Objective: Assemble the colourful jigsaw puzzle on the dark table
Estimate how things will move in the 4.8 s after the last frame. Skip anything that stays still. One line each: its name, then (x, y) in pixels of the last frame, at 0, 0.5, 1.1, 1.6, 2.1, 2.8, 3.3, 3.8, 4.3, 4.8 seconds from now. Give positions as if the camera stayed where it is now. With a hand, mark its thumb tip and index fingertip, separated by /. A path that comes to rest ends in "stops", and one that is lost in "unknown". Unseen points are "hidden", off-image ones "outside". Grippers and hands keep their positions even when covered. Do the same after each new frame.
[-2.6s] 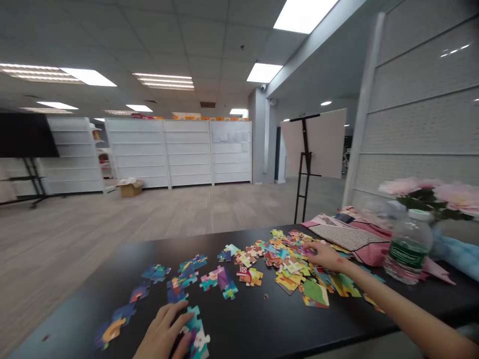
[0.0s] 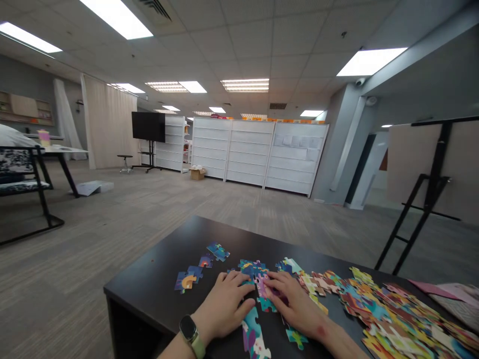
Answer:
pink-purple jigsaw piece: (261, 283) (264, 285) (263, 284) (265, 290) (264, 292) (265, 288) stops
left hand: (254, 302)/(260, 291) (259, 308)/(265, 291) (257, 302)/(258, 291) (255, 301)/(256, 289) (257, 303)/(258, 288) (252, 302)/(251, 284) (254, 307)/(257, 292) (255, 307)/(257, 292) (256, 310)/(260, 293) (260, 304)/(263, 284)
right hand: (269, 296)/(262, 284) (269, 311)/(262, 287) (270, 310)/(264, 287) (272, 322)/(263, 293) (272, 316)/(263, 293) (274, 312)/(265, 291) (272, 306)/(264, 286) (273, 305)/(267, 286) (273, 306)/(265, 288) (272, 319)/(262, 292)

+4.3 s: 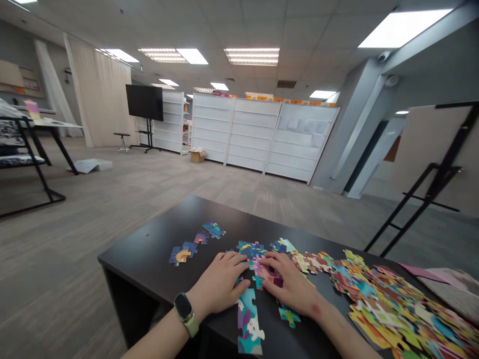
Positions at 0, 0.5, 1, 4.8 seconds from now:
joined purple, pink and green puzzle section: (277, 283) (277, 286) (277, 284) (289, 298)
left hand: (249, 283)/(254, 269) (254, 278)/(257, 261) (253, 268)/(257, 260) unknown
right hand: (266, 280)/(259, 264) (264, 292)/(256, 267) (261, 288)/(260, 261) outside

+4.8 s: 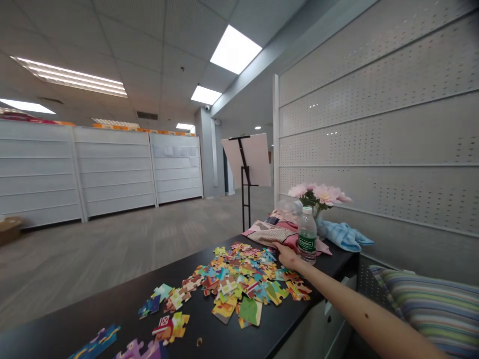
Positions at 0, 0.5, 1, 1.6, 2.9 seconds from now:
teal jigsaw piece with purple leaves: hidden hidden (261, 247) (100, 357) outside
right hand: (269, 253)/(268, 248) (265, 254)/(265, 251) (251, 244)/(253, 241) outside/(110, 347) (120, 347)/(115, 349)

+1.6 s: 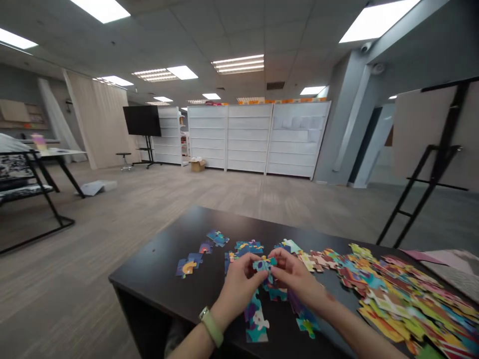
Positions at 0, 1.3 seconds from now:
light blue patterned jigsaw piece: (261, 266) (212, 273)
teal jigsaw piece with purple leaves: (270, 264) (274, 275)
left hand: (268, 273)/(264, 267) (218, 267)/(219, 267)

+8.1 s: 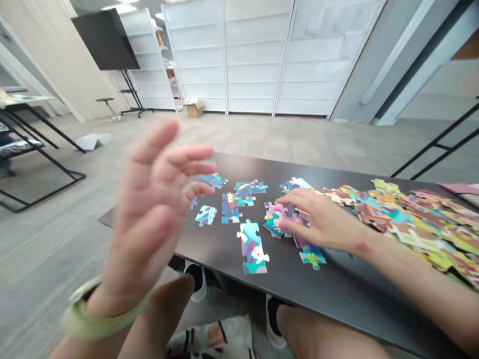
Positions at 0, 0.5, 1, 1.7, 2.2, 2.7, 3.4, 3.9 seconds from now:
teal jigsaw piece with purple leaves: (275, 223) (282, 227) (277, 239) (248, 253) (238, 247) (239, 246) (235, 251) (235, 251)
left hand: (208, 209)/(207, 144) (267, 276)/(279, 228) (263, 275)/(262, 228) (246, 274)/(256, 247) (237, 263)/(250, 249) (233, 259)/(246, 251) (202, 225)/(213, 218) (232, 267)/(242, 250)
right hand: (279, 229)/(275, 210) (284, 238)/(272, 218) (293, 252)/(277, 242) (271, 267)/(261, 255) (275, 260)/(257, 257) (276, 260)/(257, 256) (276, 261)/(259, 263) (293, 222)/(274, 217)

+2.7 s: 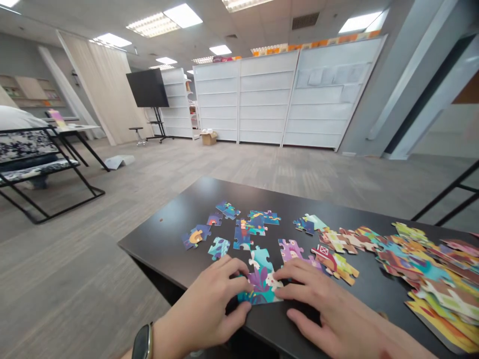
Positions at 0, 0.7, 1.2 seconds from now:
left hand: (247, 305)/(261, 296) (217, 261)/(229, 255) (246, 314)/(257, 295)
right hand: (294, 311)/(273, 304) (293, 313)/(275, 314) (309, 266)/(289, 258)

